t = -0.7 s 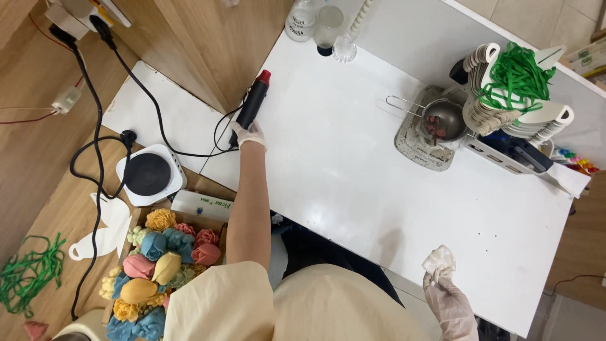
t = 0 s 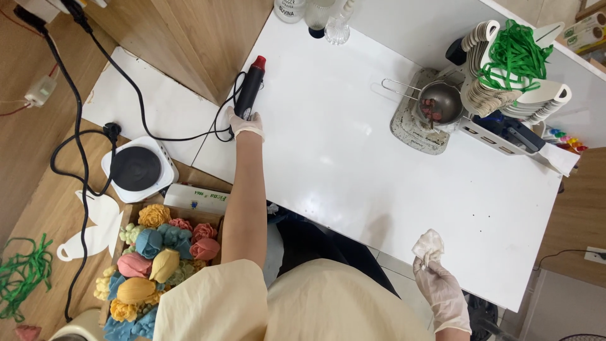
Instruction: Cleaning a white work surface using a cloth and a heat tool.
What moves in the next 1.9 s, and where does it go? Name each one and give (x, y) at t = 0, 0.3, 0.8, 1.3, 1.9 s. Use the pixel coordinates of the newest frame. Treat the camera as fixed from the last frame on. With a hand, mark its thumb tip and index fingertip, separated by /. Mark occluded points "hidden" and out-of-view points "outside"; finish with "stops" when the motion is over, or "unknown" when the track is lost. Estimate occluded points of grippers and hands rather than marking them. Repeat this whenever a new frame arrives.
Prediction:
black heat gun with red nozzle: (249, 90) (234, 94) (234, 94) hidden hidden
crumpled white wiping cloth: (428, 246) (396, 213) (315, 262) (254, 231) hidden
left hand: (223, 111)/(244, 115) (230, 132)/(249, 134) (293, 312)/(299, 302) (287, 340)/(292, 328) outside
right hand: (431, 262)/(431, 249) (403, 227)/(398, 215) (325, 264)/(319, 268) (259, 233)/(255, 229) (250, 251)/(248, 246)

